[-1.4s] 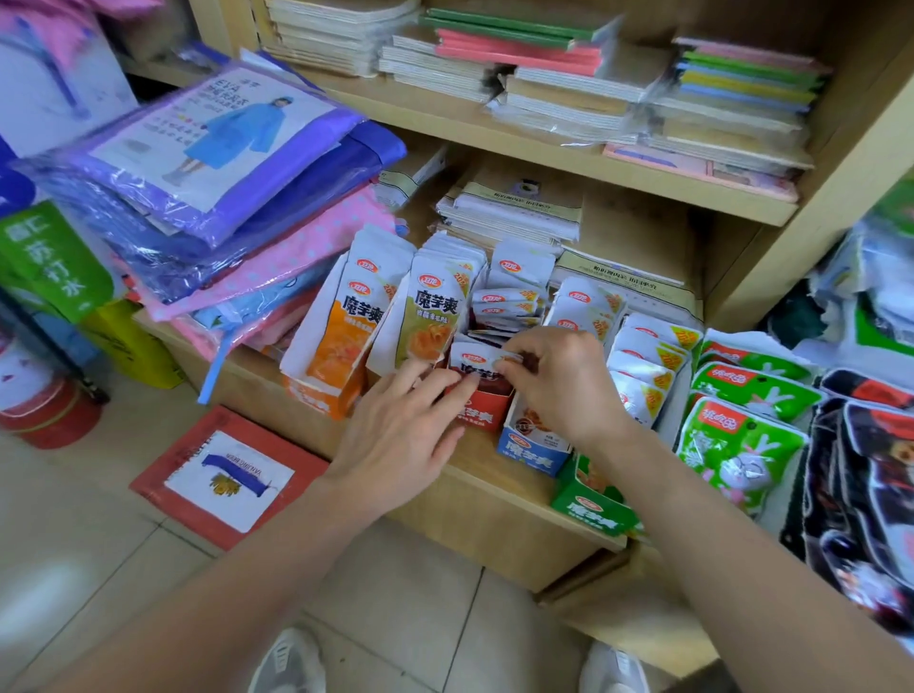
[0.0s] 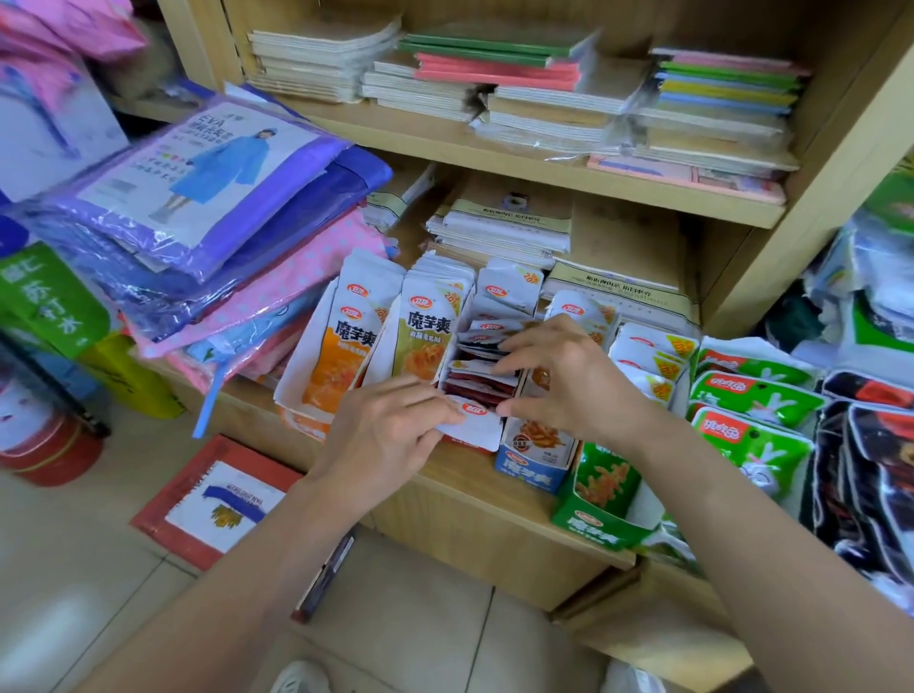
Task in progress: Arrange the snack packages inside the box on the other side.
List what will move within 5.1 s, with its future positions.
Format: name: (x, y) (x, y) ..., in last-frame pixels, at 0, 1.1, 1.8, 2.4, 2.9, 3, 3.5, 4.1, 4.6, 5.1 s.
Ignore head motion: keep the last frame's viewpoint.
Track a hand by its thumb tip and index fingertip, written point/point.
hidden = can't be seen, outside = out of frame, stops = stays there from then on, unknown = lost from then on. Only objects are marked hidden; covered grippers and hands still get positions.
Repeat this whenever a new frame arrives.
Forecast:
bunch of red snack packets: hidden (490, 338) (492, 339) (495, 331) (504, 320) (503, 319) (508, 326) (506, 335) (557, 293) (546, 299)
red and white snack packet: (470, 424) (471, 408) (470, 408) (468, 396) (474, 382) (475, 382) (477, 389) (480, 390) (482, 389) (479, 381)
left hand: (434, 414)/(455, 416) (446, 410)/(457, 413) (454, 414)/(463, 412) (459, 370)/(464, 366) (473, 353)/(438, 329) (470, 357)/(435, 308) (470, 359)/(465, 318) (473, 358)/(482, 321) (484, 350)/(461, 300) (452, 321)/(472, 332)
right hand: (499, 411)/(494, 369) (511, 316)/(517, 245) (494, 344)/(488, 257) (485, 340)/(488, 279) (500, 318)/(502, 271) (503, 318)/(505, 273) (531, 325)/(523, 296) (513, 334)/(487, 317) (608, 261)/(625, 256) (573, 350)/(584, 358)

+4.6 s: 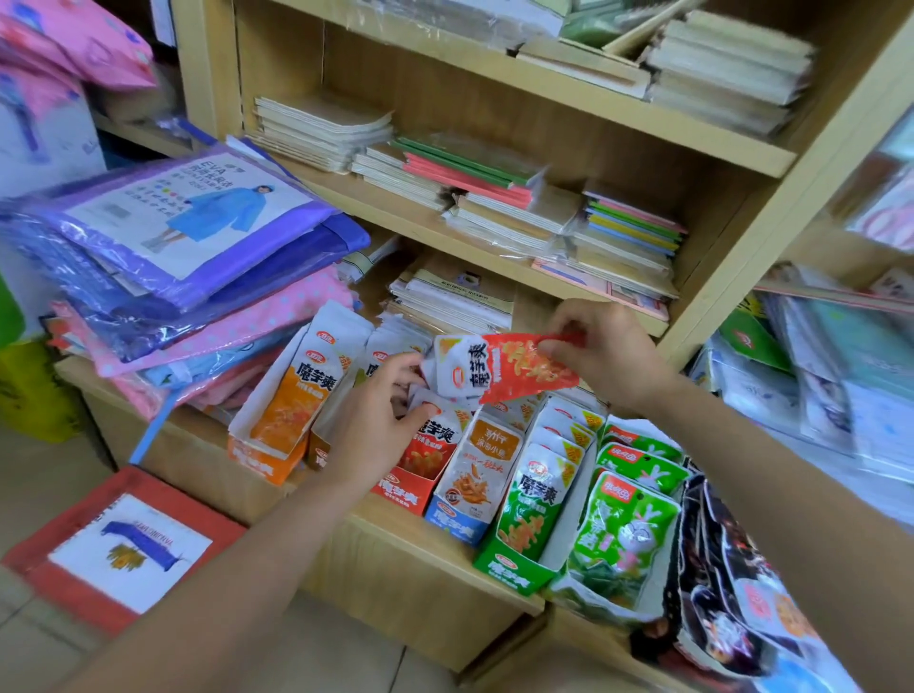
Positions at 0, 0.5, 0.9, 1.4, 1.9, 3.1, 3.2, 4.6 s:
bunch of red snack packets: (503, 366) (493, 370) (426, 388) (425, 436) (422, 435) (433, 422) (434, 428) (449, 402)
left hand: (437, 406)/(422, 360) (412, 377)/(427, 388) (423, 395)/(409, 376) (427, 423)/(411, 344) (446, 425)/(421, 345) (438, 376)/(448, 365) (444, 388)/(449, 361) (465, 404)/(449, 358)
right hand: (543, 347)/(556, 345) (511, 414)/(519, 421) (439, 424)/(456, 440) (447, 424)/(458, 376) (455, 406)/(485, 354) (484, 386)/(476, 360) (470, 402)/(468, 368) (488, 369)/(484, 353)

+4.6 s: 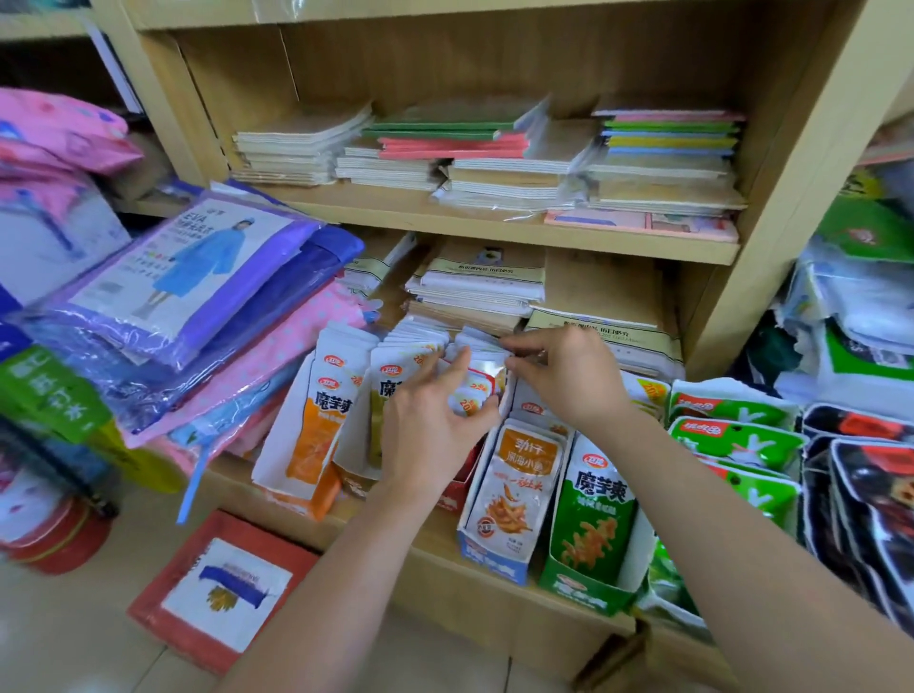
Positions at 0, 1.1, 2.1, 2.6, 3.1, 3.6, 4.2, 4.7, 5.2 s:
bunch of red snack packets: (474, 403) (446, 438) (436, 443) stops
brown and white snack packet: (514, 492) (514, 492) (519, 485) (512, 522) (519, 510) (517, 521) (499, 549) (501, 527) (498, 531)
bunch of blue snack packets: hidden hidden hidden (500, 491) (500, 491) (500, 491) (505, 505) (509, 481) (525, 443)
left hand: (490, 402)/(463, 353) (461, 418)/(449, 362) (484, 549)/(478, 539) (491, 547)/(461, 524) (482, 522)/(481, 518) (487, 516)/(484, 522) (499, 598)/(488, 562) (495, 565)/(489, 539) (505, 565)/(492, 533)
right hand: (511, 355)/(504, 338) (504, 384)/(504, 377) (510, 464)/(521, 451) (529, 523)/(524, 515) (522, 527)/(513, 501) (525, 533)/(502, 465) (534, 474)/(514, 440) (526, 449)/(522, 420) (573, 391)/(576, 406)

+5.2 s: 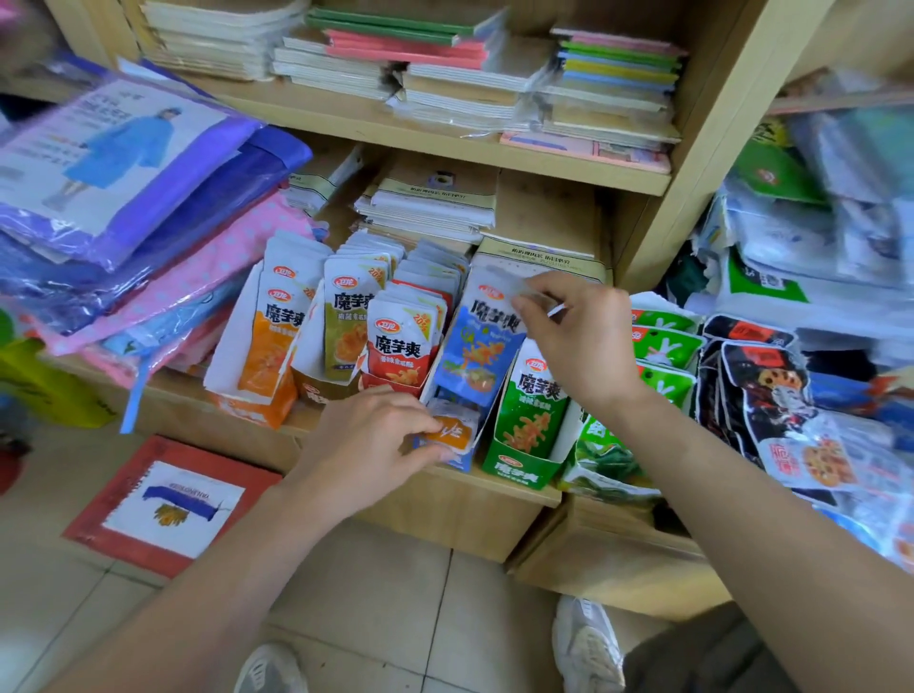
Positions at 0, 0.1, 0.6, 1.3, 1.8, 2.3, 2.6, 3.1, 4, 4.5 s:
brown and white snack packet: (448, 432) (454, 414) (457, 419) (431, 384) hidden hidden hidden hidden hidden hidden
bunch of blue snack packets: (480, 340) (494, 317) (531, 270) (483, 364) (462, 383) (465, 380) (464, 385) (457, 394) (454, 400) (473, 367)
left hand: (460, 445)/(446, 426) (444, 410)/(435, 407) (447, 431)/(448, 423) (409, 359)/(429, 349) (445, 423)/(454, 381) (472, 435)/(470, 419) (469, 444)/(467, 439) (451, 443)/(436, 372) (432, 383)/(420, 345) (454, 436)/(428, 347)
right hand: (524, 296)/(525, 310) (541, 277)/(541, 289) (584, 222)/(586, 225) (510, 308)/(518, 316) (491, 339)/(486, 308) (489, 350)/(478, 322) (512, 314)/(510, 283) (496, 300)/(497, 301) (464, 385)/(446, 348) (485, 334)/(472, 280)

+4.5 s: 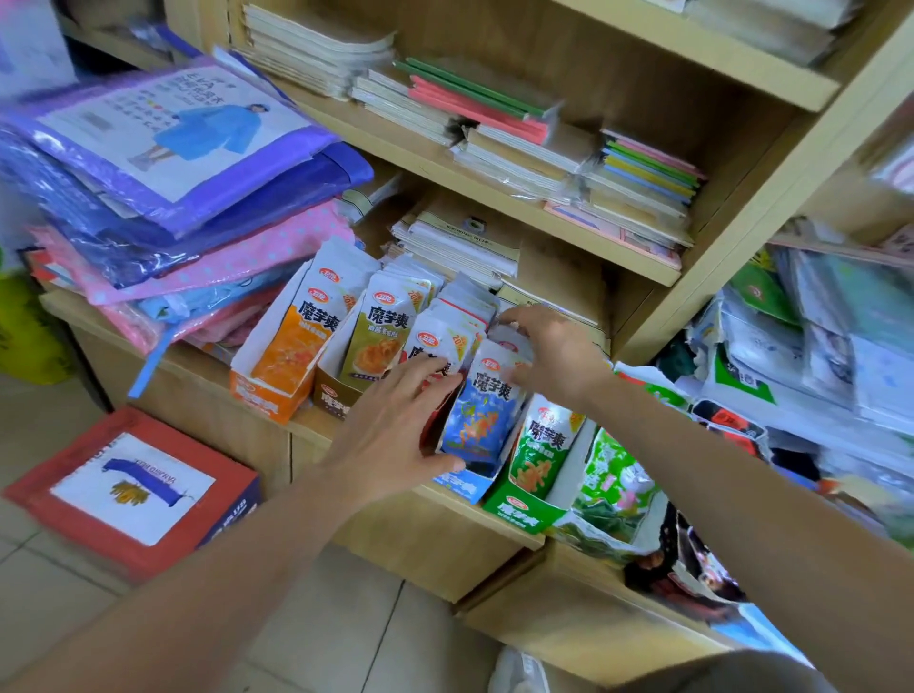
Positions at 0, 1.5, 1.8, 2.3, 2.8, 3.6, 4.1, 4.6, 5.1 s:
green rabbit snack packet: (617, 486) (617, 486) (617, 486) (617, 486) (617, 486) (617, 486) (627, 476) (636, 505) (638, 505)
left hand: (463, 462)/(453, 374) (582, 489)/(575, 456) (570, 540)/(542, 481) (543, 513)/(550, 484) (504, 511)/(528, 502) (529, 518)/(521, 490) (587, 524)/(592, 495) (631, 490)/(614, 469) (631, 474)/(627, 476)
right hand: (504, 374)/(502, 323) (631, 460)/(641, 404) (618, 470)/(634, 407) (609, 472)/(621, 415) (547, 437)/(565, 385) (550, 421)/(559, 403) (652, 451)/(656, 412) (668, 507)/(671, 481) (652, 495)/(654, 411)

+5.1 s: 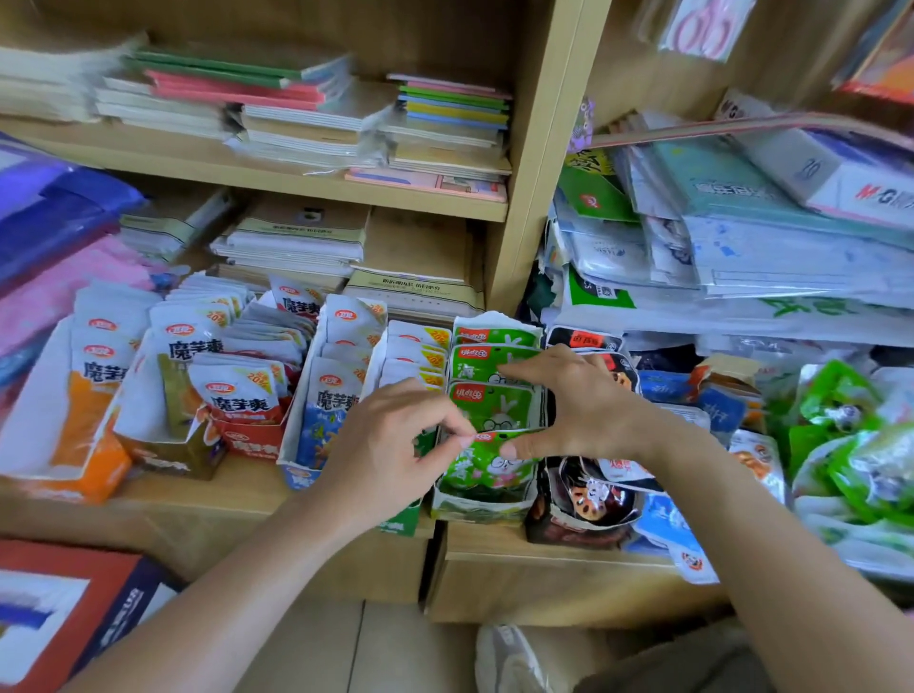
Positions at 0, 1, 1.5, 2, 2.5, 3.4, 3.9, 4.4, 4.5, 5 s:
green rabbit snack packet: (490, 464) (487, 453) (487, 430) (490, 433) (487, 429) (482, 408) (486, 437) stops
green rabbit snack packet: (493, 406) (493, 406) (493, 406) (505, 358) (508, 355) (485, 346) (491, 383) stops
blue snack display box: (300, 474) (300, 474) (300, 474) (300, 474) (300, 474) (300, 474) (300, 474) (328, 488) (321, 502) (308, 514)
left hand: (468, 436)/(465, 439) (450, 424)/(457, 416) (463, 419)/(464, 347) (478, 388)/(478, 373) (471, 388)/(472, 379) (481, 485)/(466, 486) (467, 491)/(451, 458) (361, 516)/(335, 467) (360, 517)/(331, 496) (312, 519)/(261, 414)
right hand: (500, 449)/(496, 358) (507, 435)/(507, 427) (512, 409)/(503, 383) (526, 350)/(521, 340) (528, 336)/(519, 327) (507, 355)/(499, 316) (501, 400)/(490, 334) (412, 534)/(405, 491) (422, 524)/(419, 504) (466, 543)/(406, 492)

